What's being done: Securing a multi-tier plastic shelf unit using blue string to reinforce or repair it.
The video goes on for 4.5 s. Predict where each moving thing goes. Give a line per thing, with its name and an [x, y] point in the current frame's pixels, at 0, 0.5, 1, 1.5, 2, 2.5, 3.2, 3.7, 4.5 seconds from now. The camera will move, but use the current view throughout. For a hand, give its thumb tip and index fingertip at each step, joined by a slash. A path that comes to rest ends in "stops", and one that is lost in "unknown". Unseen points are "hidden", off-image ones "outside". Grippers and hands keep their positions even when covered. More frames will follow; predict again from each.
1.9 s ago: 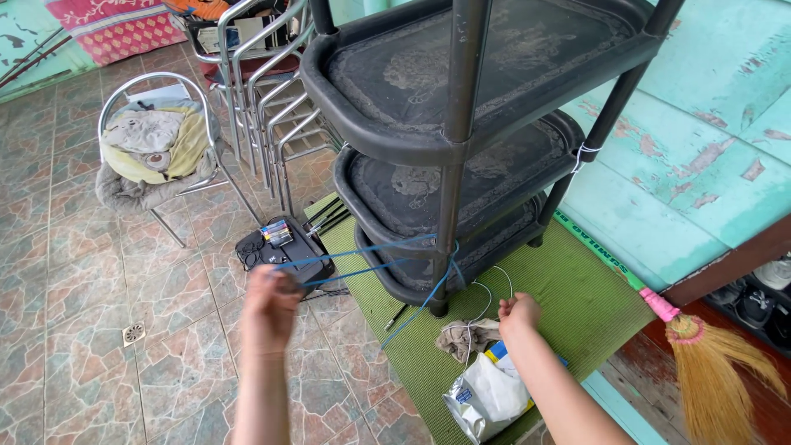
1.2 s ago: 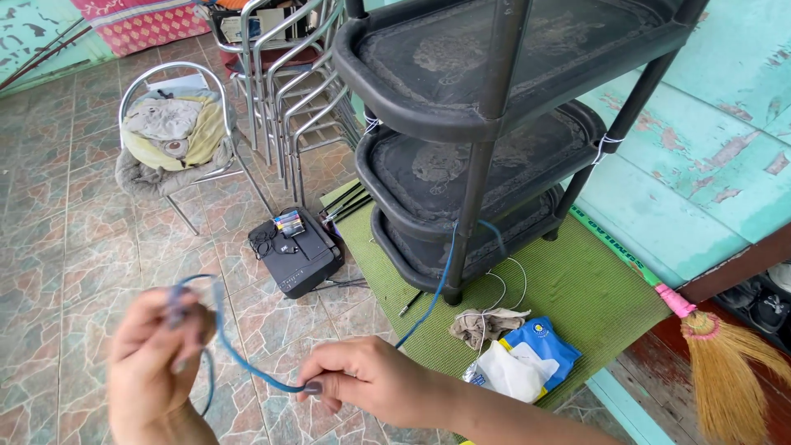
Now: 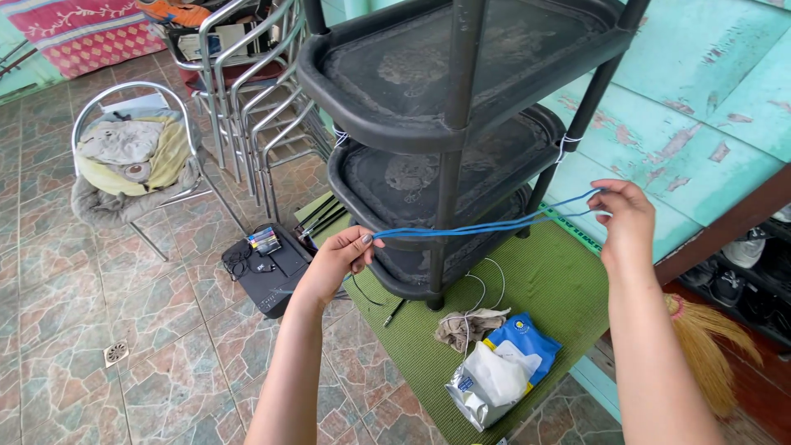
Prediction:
blue string: [482, 227] [457, 245] [423, 231] [435, 241] [393, 222] [296, 285] [412, 275] [421, 283] [438, 213]
left hand: [369, 235]/[380, 246] [424, 198]/[426, 210] [413, 174]/[417, 179] [405, 267]/[412, 274] [331, 242]/[333, 241] [319, 294]/[318, 295] [420, 247]/[422, 255] [408, 258]/[413, 260] [411, 207]/[423, 207]
right hand: [605, 194]/[600, 185] [505, 199]/[494, 189] [438, 177]/[425, 183] [475, 264]/[471, 274] [479, 235]/[471, 230] [452, 274]/[453, 276] [441, 247]/[435, 248] [447, 243]/[442, 249] [475, 191]/[462, 195]

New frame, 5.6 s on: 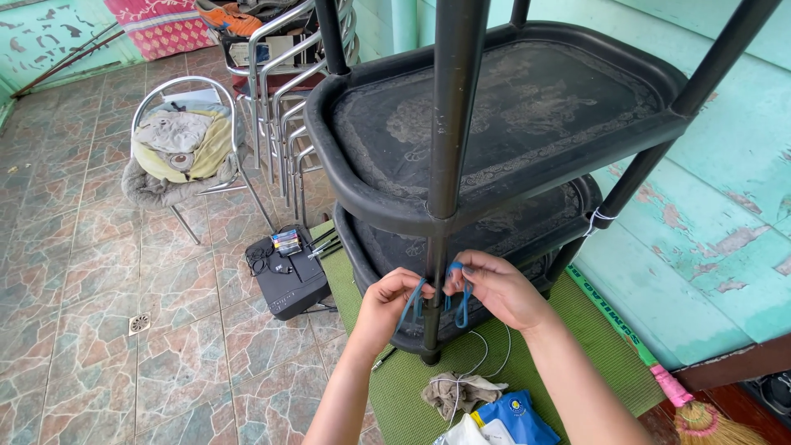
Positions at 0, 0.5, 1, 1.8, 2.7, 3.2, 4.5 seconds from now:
blue string: [439, 297] [425, 312] [428, 315] [428, 310] [431, 313] [437, 298] [433, 296]
left hand: [421, 294]/[429, 290] [427, 305]/[432, 297] [433, 305]/[443, 299] [430, 295]/[442, 290] [425, 296]/[443, 286] [398, 238]/[411, 247] [445, 239]/[455, 243]
right hand: [468, 269]/[456, 273] [432, 310]/[420, 309] [441, 304]/[429, 289] [458, 286]/[451, 286] [451, 284]/[445, 288] [481, 233]/[472, 238] [445, 226]/[452, 241]

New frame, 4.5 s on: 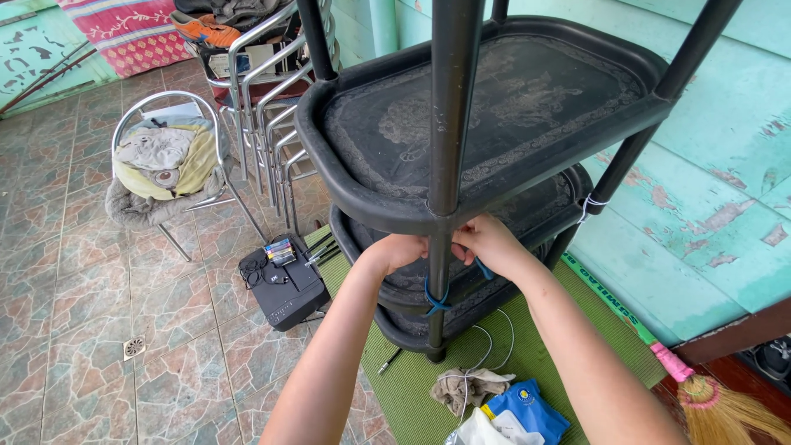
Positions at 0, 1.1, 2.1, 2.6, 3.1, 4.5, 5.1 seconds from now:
left hand: [445, 242]/[455, 245] [439, 244]/[447, 239] [440, 261]/[440, 230] [438, 252]/[441, 245] [421, 247]/[429, 252] [388, 268]/[389, 279] [381, 278]/[389, 288]
right hand: [445, 230]/[452, 244] [444, 257]/[448, 210] [451, 249]/[445, 254] [445, 250]/[442, 257] [456, 257]/[450, 261] [468, 272]/[469, 277] [481, 278]/[478, 284]

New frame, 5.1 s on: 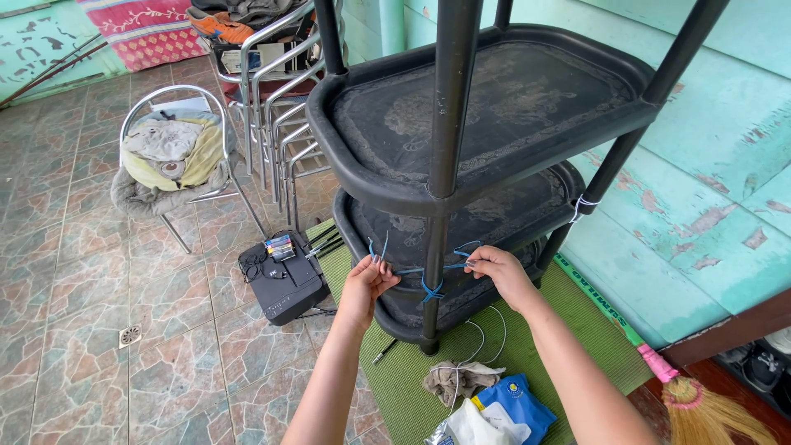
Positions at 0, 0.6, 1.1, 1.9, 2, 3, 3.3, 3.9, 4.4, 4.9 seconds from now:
left hand: [377, 259]/[384, 269] [394, 289]/[410, 281] [409, 295]/[427, 299] [438, 302]/[441, 303] [436, 303]/[439, 303] [433, 289]/[434, 292] [431, 286]/[431, 291] [435, 288]/[432, 293] [434, 290]/[430, 294] [415, 280]/[411, 281]
right hand: [471, 263]/[468, 269] [471, 288]/[467, 295] [450, 318]/[448, 327] [444, 314]/[438, 322] [443, 318]/[438, 324] [447, 286]/[443, 280] [449, 293]/[443, 281] [446, 301]/[444, 291] [455, 301]/[457, 289] [474, 282]/[472, 282]

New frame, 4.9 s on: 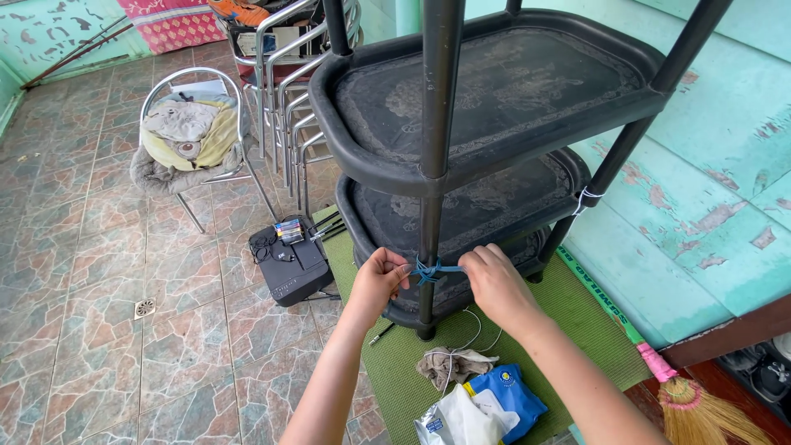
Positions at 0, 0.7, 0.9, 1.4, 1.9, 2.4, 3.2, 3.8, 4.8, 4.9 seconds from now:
left hand: [408, 265]/[405, 266] [414, 269]/[420, 280] [418, 258]/[422, 273] [407, 254]/[412, 271] [413, 280]/[421, 294] [416, 298]/[416, 296] [418, 252]/[424, 265] [417, 252]/[426, 260] [418, 276]/[424, 280] [418, 274]/[423, 276]
right hand: [465, 270]/[463, 269] [435, 280]/[441, 283] [438, 272]/[439, 281] [444, 277]/[451, 284] [450, 287]/[442, 297] [456, 286]/[449, 292] [450, 267]/[450, 277] [450, 261]/[457, 269] [452, 276]/[448, 288] [454, 275]/[447, 285]

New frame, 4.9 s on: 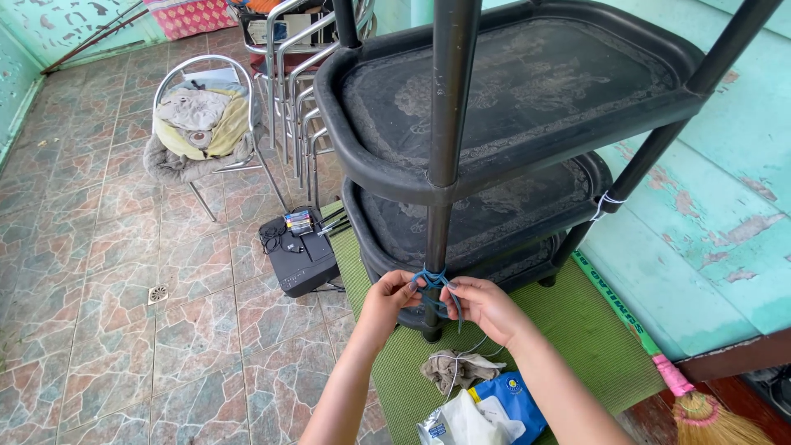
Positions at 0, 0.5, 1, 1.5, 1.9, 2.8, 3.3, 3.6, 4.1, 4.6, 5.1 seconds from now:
left hand: [417, 283]/[423, 286] [428, 287]/[427, 287] [424, 289]/[426, 283] [428, 292]/[427, 289] [427, 292]/[426, 287] [425, 290]/[425, 282] [424, 291]/[429, 287] [428, 290]/[432, 293] [424, 291]/[431, 294] [403, 269]/[409, 258] [409, 265]/[410, 257]
right hand: [453, 285]/[446, 295] [429, 307]/[428, 298] [466, 307]/[464, 299] [452, 277]/[440, 279] [439, 284]/[434, 279] [430, 286]/[431, 286] [429, 285]/[437, 279] [451, 292]/[444, 286] [438, 295]/[431, 292] [476, 294]/[474, 291] [461, 290]/[456, 287]

